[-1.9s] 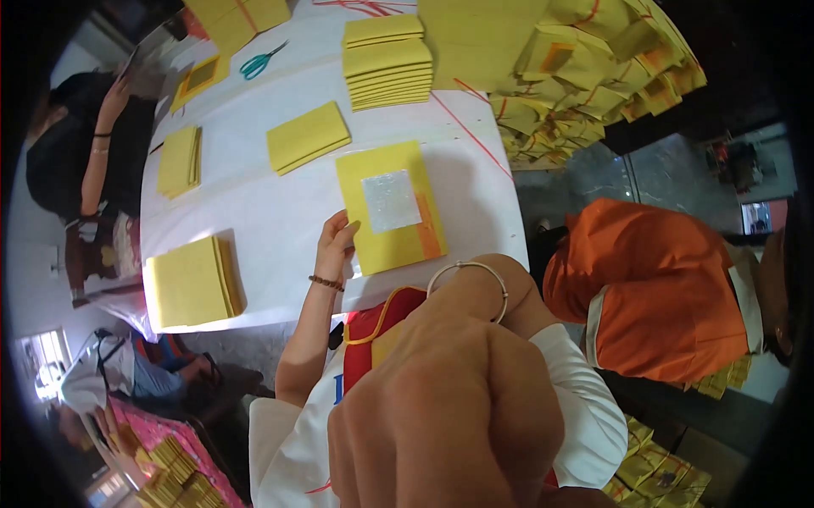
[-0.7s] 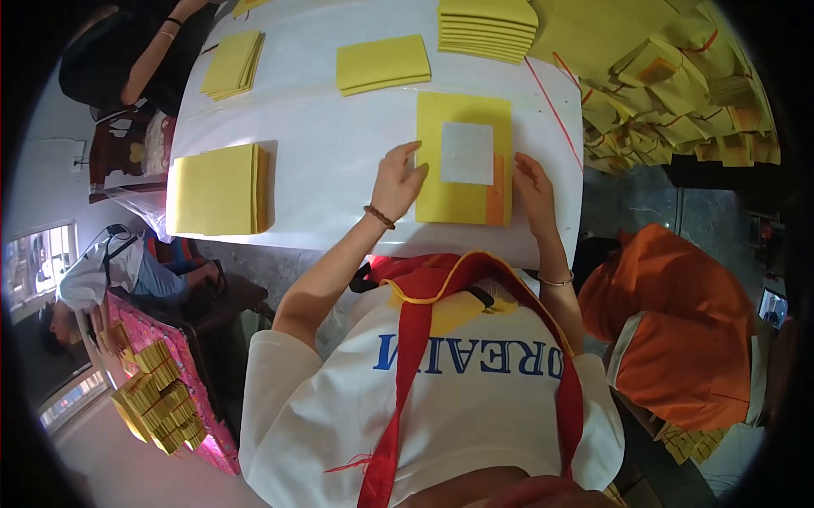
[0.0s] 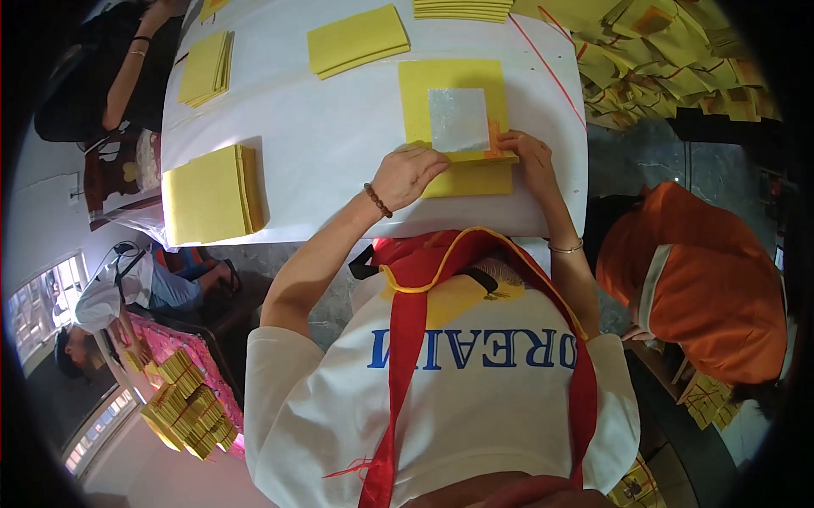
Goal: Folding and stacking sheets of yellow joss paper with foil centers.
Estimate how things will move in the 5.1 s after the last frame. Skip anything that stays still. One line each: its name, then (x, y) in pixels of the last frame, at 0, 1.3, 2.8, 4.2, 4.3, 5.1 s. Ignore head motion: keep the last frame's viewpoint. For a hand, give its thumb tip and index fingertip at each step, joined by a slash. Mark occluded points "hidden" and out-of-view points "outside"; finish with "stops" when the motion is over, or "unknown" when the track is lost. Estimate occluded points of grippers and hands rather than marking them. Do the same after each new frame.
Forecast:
yellow joss paper with foil center: (455, 124) (461, 134) (455, 135) (454, 137) (456, 134) (363, 27)
left hand: (445, 169)/(442, 164) (431, 180)/(441, 149) (416, 135)/(395, 103) (449, 173)/(458, 137) (452, 168)/(468, 139) (355, 44)/(363, 25)
right hand: (517, 140)/(504, 143) (510, 156)/(505, 144) (493, 149)/(497, 128) (465, 145)/(472, 103) (487, 131)/(493, 94) (546, 138)/(546, 127)

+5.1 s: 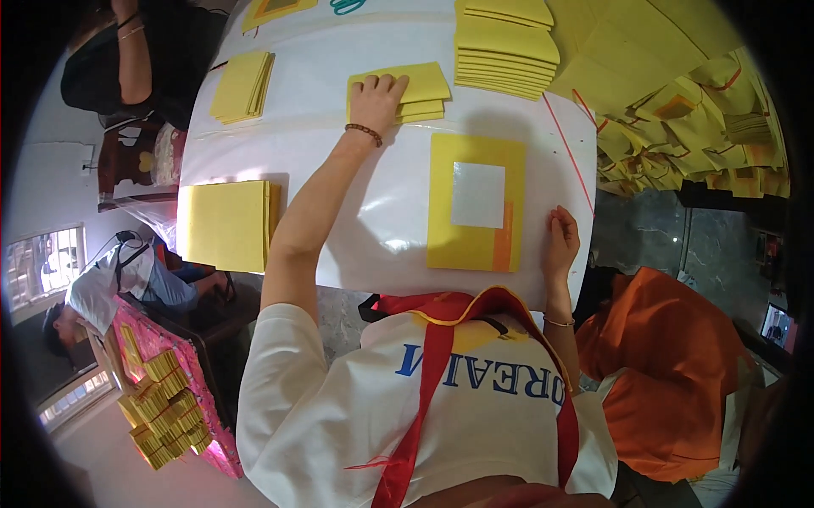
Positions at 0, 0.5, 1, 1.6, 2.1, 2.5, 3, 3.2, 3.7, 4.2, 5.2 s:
left hand: (393, 99)/(404, 81) (386, 130)/(390, 91) (389, 121)/(404, 86) (404, 157)/(411, 119) (431, 206)/(411, 174) (442, 243)/(448, 219) (452, 248)/(453, 242) (451, 236)/(450, 231) (450, 230)/(447, 230) (440, 248)/(447, 224) (438, 219)/(436, 213)
right hand: (556, 219)/(557, 207) (676, 331)/(684, 294) (570, 253)/(562, 243) (560, 239)/(553, 230) (531, 217)/(532, 199) (524, 234)/(525, 216) (522, 230)/(513, 229) (526, 225)/(516, 223) (525, 225)/(518, 221) (497, 240)/(502, 229) (507, 237)/(509, 221)

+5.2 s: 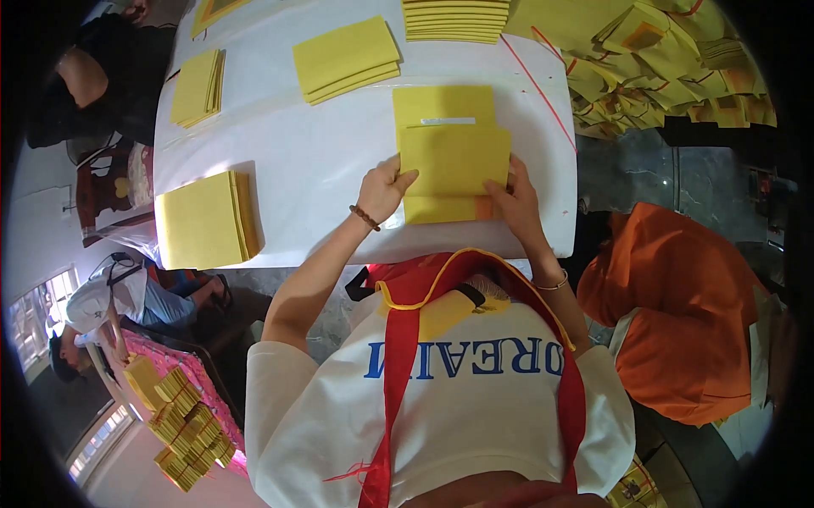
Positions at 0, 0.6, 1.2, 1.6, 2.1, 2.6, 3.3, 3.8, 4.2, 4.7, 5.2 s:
yellow joss paper with foil center: (454, 160) (449, 156) (460, 153) (456, 161) (449, 152) (456, 157) (453, 157) (438, 82) (351, 56) (371, 40) (350, 55)
left hand: (413, 175)/(410, 170) (412, 161)/(394, 134) (468, 178)/(467, 139) (457, 182)/(460, 144) (452, 179)/(455, 143) (435, 174)/(442, 139) (442, 195)/(452, 162) (393, 106)/(412, 74) (340, 75)/(351, 54) (351, 74)/(361, 37) (394, 136)/(388, 102)
right hand: (488, 182)/(488, 166) (485, 173)/(490, 156) (562, 111)/(588, 99) (446, 180)/(456, 144) (471, 179)/(484, 150) (444, 188)/(453, 158) (464, 172)/(471, 141) (521, 177)/(527, 155) (507, 180)/(509, 159) (520, 166)/(528, 150) (642, 197)/(626, 152)

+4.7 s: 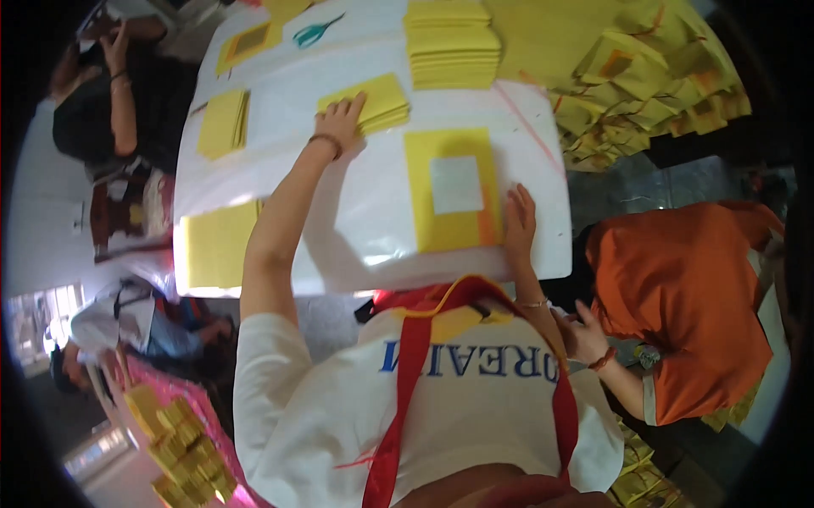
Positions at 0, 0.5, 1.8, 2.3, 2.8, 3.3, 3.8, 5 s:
yellow joss paper with foil center: (366, 102) (347, 115) stops
yellow joss paper with foil center: (454, 189) (454, 189) (441, 198) (444, 189) (444, 198) stops
left hand: (350, 133)/(356, 98) (391, 186)/(384, 156) (426, 257)/(431, 233) (431, 266)/(439, 238) (415, 224)/(416, 214) (405, 235)/(385, 209) (429, 260)/(436, 239) (417, 224)/(417, 227)
right hand: (503, 203)/(509, 188) (611, 207)/(590, 170) (482, 207)/(479, 192) (468, 204)/(463, 195) (629, 142)/(639, 131) (467, 215)/(473, 192) (473, 215)/(474, 204) (481, 216)/(479, 197)

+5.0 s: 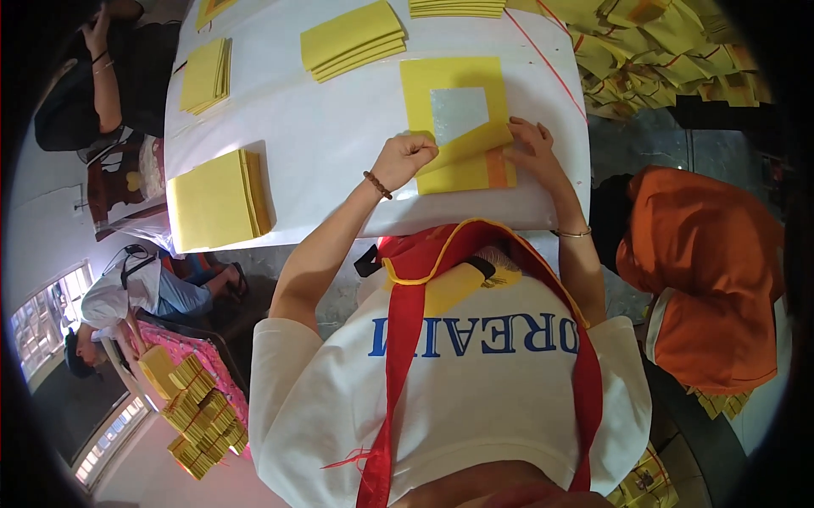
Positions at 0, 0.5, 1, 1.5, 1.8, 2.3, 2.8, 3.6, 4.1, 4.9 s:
left hand: (432, 152)/(432, 156) (433, 149)/(436, 155) (435, 157)/(437, 159) (424, 156)/(434, 136) (416, 152)/(434, 140) (422, 151)/(418, 137) (420, 142)/(398, 113) (482, 158)/(481, 121) (444, 134)/(445, 106) (449, 151)/(461, 133)
right hand: (505, 149)/(504, 129) (505, 153)/(500, 129) (506, 151)/(498, 133) (504, 141)/(499, 129) (515, 150)/(508, 140) (501, 144)/(511, 123) (496, 138)/(500, 124) (491, 141)/(499, 123) (445, 155)/(455, 118) (509, 114)/(510, 96)

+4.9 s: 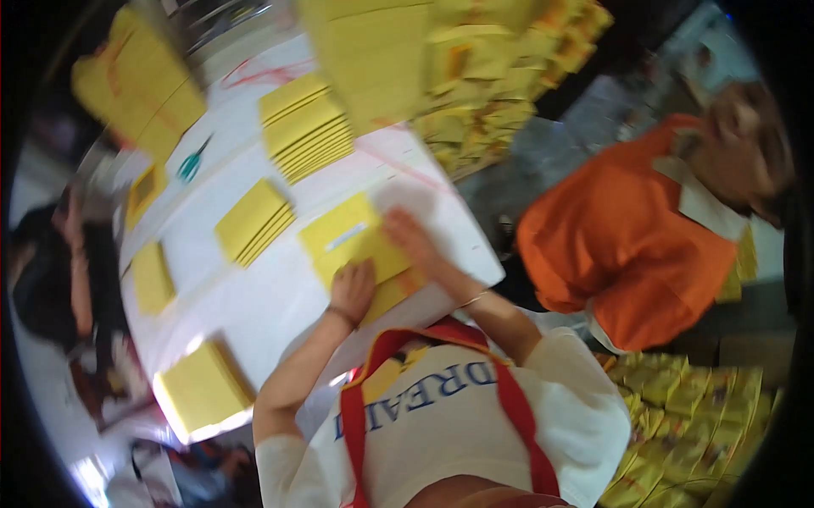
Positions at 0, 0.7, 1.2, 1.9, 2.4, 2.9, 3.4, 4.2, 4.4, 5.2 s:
yellow joss paper with foil center: (366, 258) (253, 205) (250, 202) (251, 209) stops
yellow joss paper with foil center: hidden (364, 253) (364, 253) (364, 253) (364, 251) (368, 252) (367, 249) (368, 251) (369, 249) (379, 272)
left hand: (366, 280)/(368, 261) (265, 235)/(259, 209) (264, 237)/(253, 211) (282, 243)/(268, 208) (341, 278)/(309, 264) (356, 289)/(342, 269) (374, 297)/(374, 291) (364, 281)/(364, 282) (362, 280)/(363, 280) (356, 308)/(360, 296)
right hand: (396, 226)/(392, 209) (438, 237)/(434, 229) (449, 246)/(444, 236) (418, 266)/(414, 252) (401, 258)/(401, 239) (412, 249)/(409, 235) (411, 246)/(407, 240) (416, 246)/(411, 241) (414, 256)/(410, 245) (429, 279)/(413, 274)

